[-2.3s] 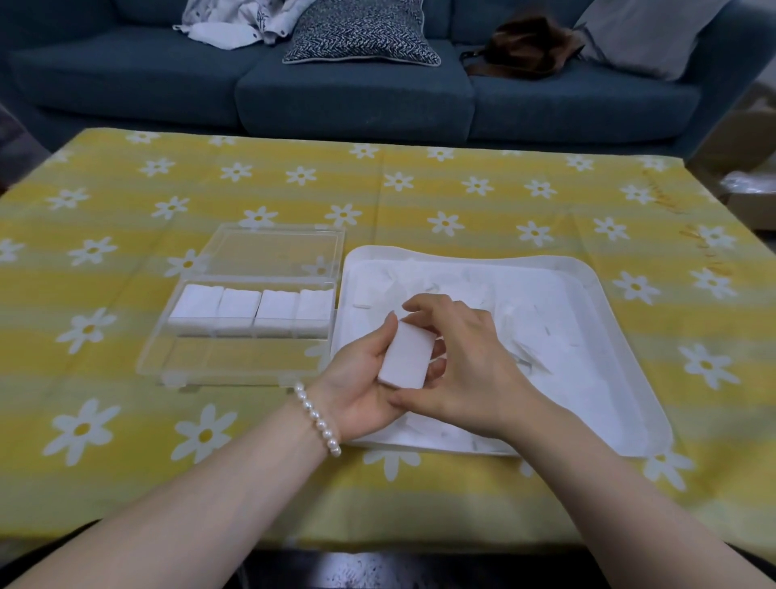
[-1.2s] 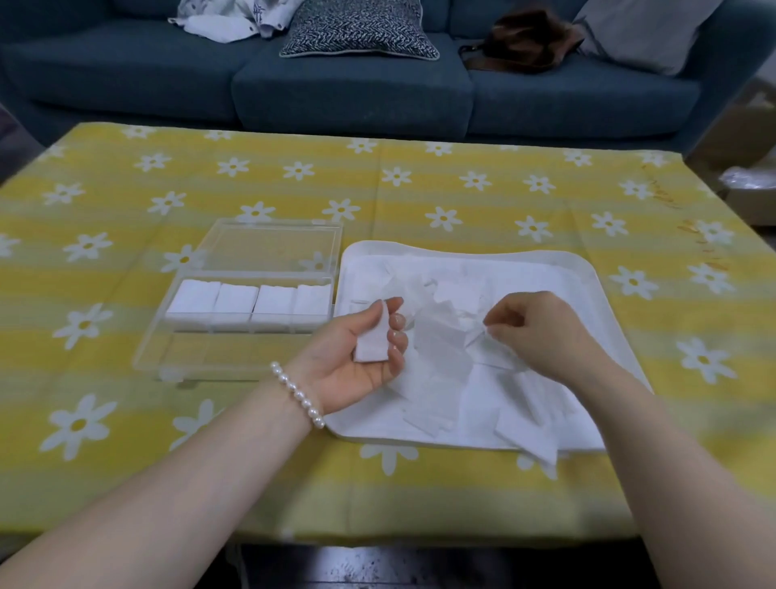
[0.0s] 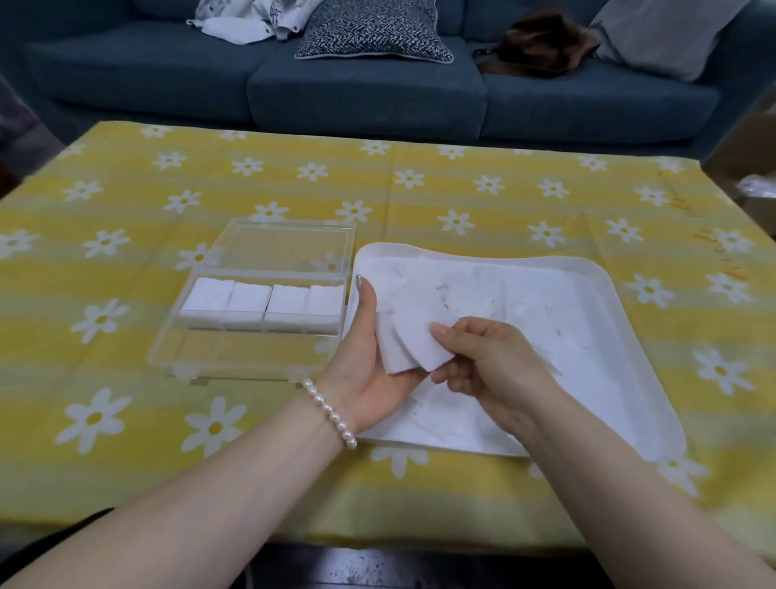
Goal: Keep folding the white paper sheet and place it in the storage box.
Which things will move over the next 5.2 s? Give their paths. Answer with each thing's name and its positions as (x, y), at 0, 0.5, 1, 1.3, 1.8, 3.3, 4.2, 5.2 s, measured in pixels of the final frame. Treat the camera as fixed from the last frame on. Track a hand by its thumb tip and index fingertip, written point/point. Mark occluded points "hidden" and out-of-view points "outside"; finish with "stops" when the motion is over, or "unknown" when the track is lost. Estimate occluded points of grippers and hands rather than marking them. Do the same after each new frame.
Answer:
stack of white paper sheets: (394, 347) (391, 345) (412, 379) (415, 369) (420, 371) (407, 347) (403, 355) (422, 377)
left hand: (366, 273)/(449, 299) (375, 275)/(419, 300) (391, 290)/(468, 336) (390, 286)/(460, 333) (406, 293)/(474, 338) (393, 287)/(416, 316) (368, 278)/(434, 328) (434, 336)/(457, 355)
right hand: (428, 328)/(450, 344) (399, 333)/(416, 374) (396, 441)/(392, 302) (407, 406)/(400, 297) (397, 413)/(392, 330) (381, 366)/(420, 327) (399, 379)/(438, 308) (400, 410)/(411, 337)

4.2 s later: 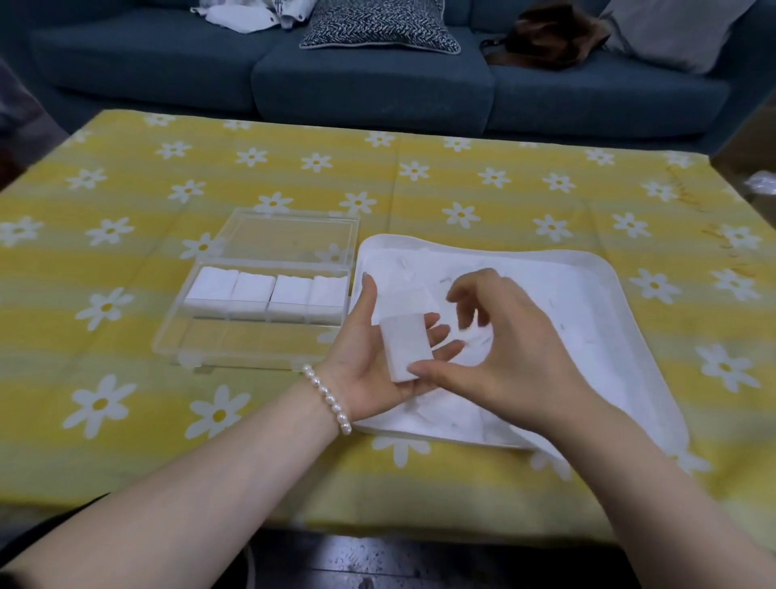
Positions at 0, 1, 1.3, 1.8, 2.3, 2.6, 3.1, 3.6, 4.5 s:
stack of white paper sheets: (406, 346) (425, 368) (432, 362) (373, 296) (354, 289) (363, 314) (376, 331) (403, 344) (409, 340)
white paper sheet: hidden hidden hidden hidden hidden hidden (424, 290) (461, 312) (469, 310)
left hand: (372, 269)/(438, 320) (438, 327)/(460, 347) (442, 364)/(471, 351) (368, 255)/(390, 262) (334, 239)/(369, 258) (380, 306)/(397, 297) (395, 321)/(412, 318) (429, 318)/(432, 321) (420, 312)/(435, 311)
right hand: (403, 369)/(443, 299) (402, 400)/(415, 329) (406, 408)/(416, 324) (463, 342)/(463, 346) (446, 334)/(442, 340) (415, 284)/(427, 270) (434, 279)/(446, 278) (471, 315)/(495, 310) (487, 296)/(499, 302)

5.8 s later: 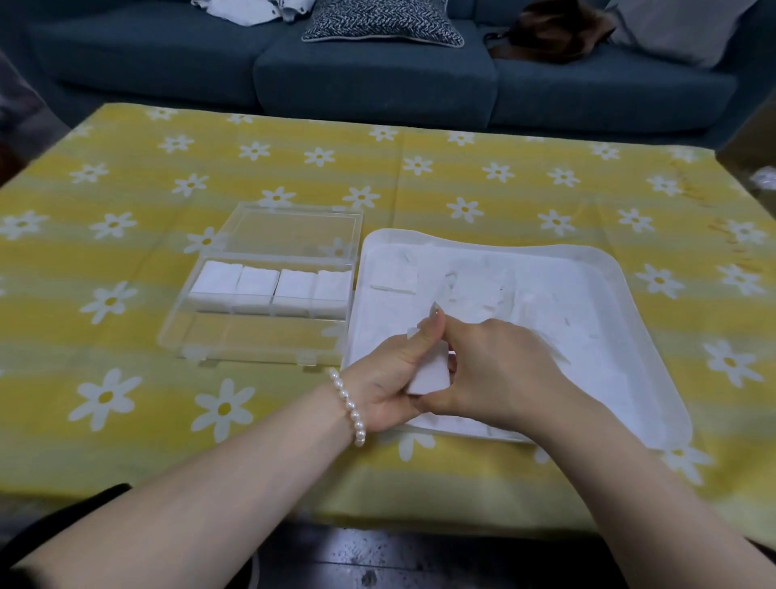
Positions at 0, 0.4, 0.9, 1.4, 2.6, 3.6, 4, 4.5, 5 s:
stack of white paper sheets: (429, 368) (416, 354) (421, 343) (407, 338) (424, 354) (419, 338) (420, 339) (418, 342) (425, 357)
white paper sheet: hidden (513, 341) (484, 339) (475, 309) (500, 300) (420, 329) hidden hidden hidden
left hand: (453, 304)/(475, 340) (440, 327)/(444, 324) (485, 353)/(461, 327) (455, 328)/(446, 319) (404, 280)/(462, 334) (377, 277)/(453, 308) (385, 265)/(442, 298) (411, 269)/(455, 307) (415, 272)/(484, 313)
right hand: (405, 389)/(417, 321) (504, 303)/(471, 298) (486, 306)/(465, 297) (468, 307)/(475, 300) (490, 289)/(507, 281) (415, 324)/(429, 339) (418, 337)/(425, 343) (394, 372)/(435, 270) (399, 403)/(408, 296)

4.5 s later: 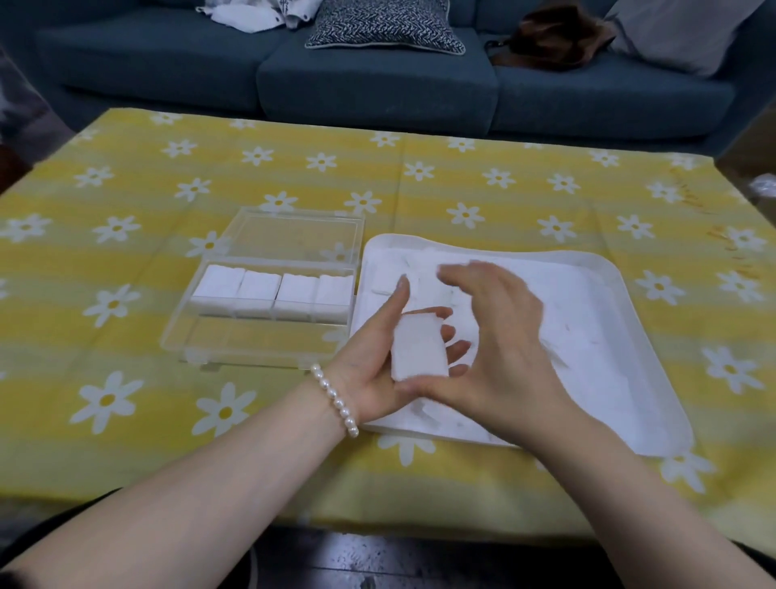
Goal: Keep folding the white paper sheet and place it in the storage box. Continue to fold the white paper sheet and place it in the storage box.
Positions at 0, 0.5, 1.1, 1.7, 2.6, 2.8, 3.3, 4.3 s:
stack of white paper sheets: (420, 347) (427, 363) (422, 376) (253, 297) (206, 333) stops
left hand: (413, 275)/(457, 313) (418, 278)/(486, 319) (472, 348)/(470, 341) (248, 311)/(227, 300) (180, 328)/(194, 325) (192, 306)/(198, 285) (417, 363)/(431, 350) (519, 422)/(517, 406)
right hand: (396, 377)/(437, 276) (401, 408)/(410, 302) (431, 356)/(426, 342) (265, 299)/(294, 285) (222, 327)/(237, 322) (219, 312)/(227, 315) (553, 370)/(556, 368) (567, 356)/(572, 352)

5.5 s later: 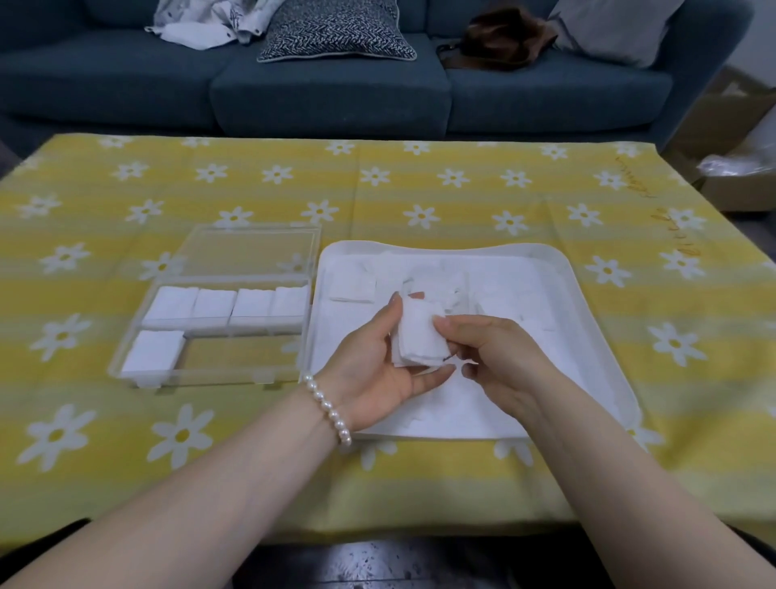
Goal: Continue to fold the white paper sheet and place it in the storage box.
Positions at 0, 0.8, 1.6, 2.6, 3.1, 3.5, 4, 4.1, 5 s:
stack of white paper sheets: (415, 339) (395, 345) (407, 381) (397, 372) (398, 376) (399, 374) (402, 369) (404, 367) (411, 375)
small bunch of white paper sheets: (426, 329) (464, 332) (487, 322) (493, 323) (504, 330) (494, 325) (498, 328) (490, 320) (417, 363)
left hand: (403, 294)/(433, 300) (411, 304)/(416, 309) (430, 355)/(445, 354) (417, 347)/(430, 346) (420, 351)/(431, 351) (419, 348)/(430, 349) (416, 331)/(433, 346) (408, 315)/(438, 341) (376, 294)/(450, 338)
right hand: (431, 324)/(431, 331) (467, 315)/(475, 322) (483, 324)/(497, 298) (484, 339)/(493, 304) (502, 335)/(502, 316) (505, 330)/(501, 297) (503, 322)/(511, 315) (487, 316)/(500, 303) (425, 356)/(419, 339)

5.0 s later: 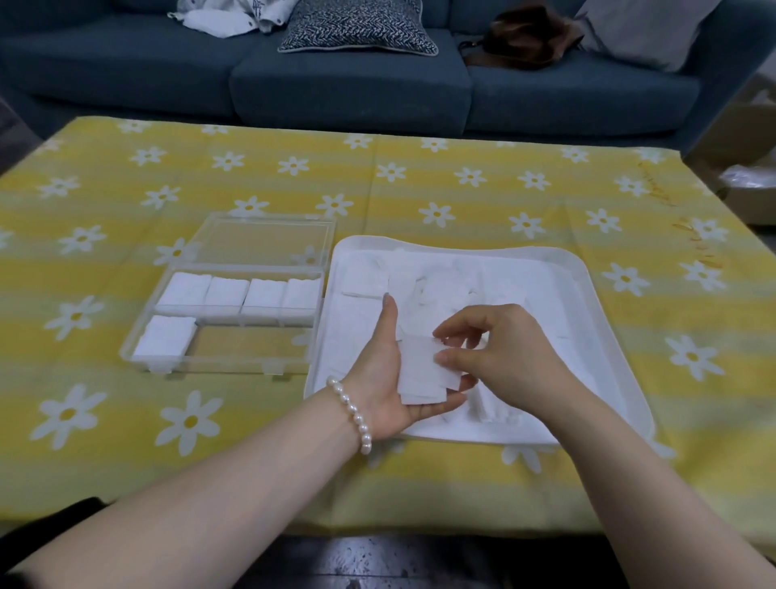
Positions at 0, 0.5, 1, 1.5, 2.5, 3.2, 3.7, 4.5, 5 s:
stack of white paper sheets: (422, 374) (411, 343) (431, 367) (420, 383) (410, 372) (409, 367) (416, 372) (412, 362) (414, 358)
white paper sheet: hidden hidden hidden hidden hidden (533, 276) (438, 323) (437, 324) (430, 348)
left hand: (390, 290)/(464, 339) (377, 270)/(447, 309) (399, 288)/(481, 335) (397, 299)/(476, 348) (433, 347)/(450, 349) (427, 341)/(444, 342) (442, 316)/(471, 342) (406, 283)/(455, 313) (433, 302)/(457, 311)
right hand: (438, 356)/(433, 339) (415, 347)/(425, 344) (412, 414)/(417, 294) (399, 419)/(396, 349) (519, 303)/(517, 292) (526, 277)/(531, 258) (433, 322)/(443, 303) (430, 313)/(453, 309) (431, 302)/(442, 329)

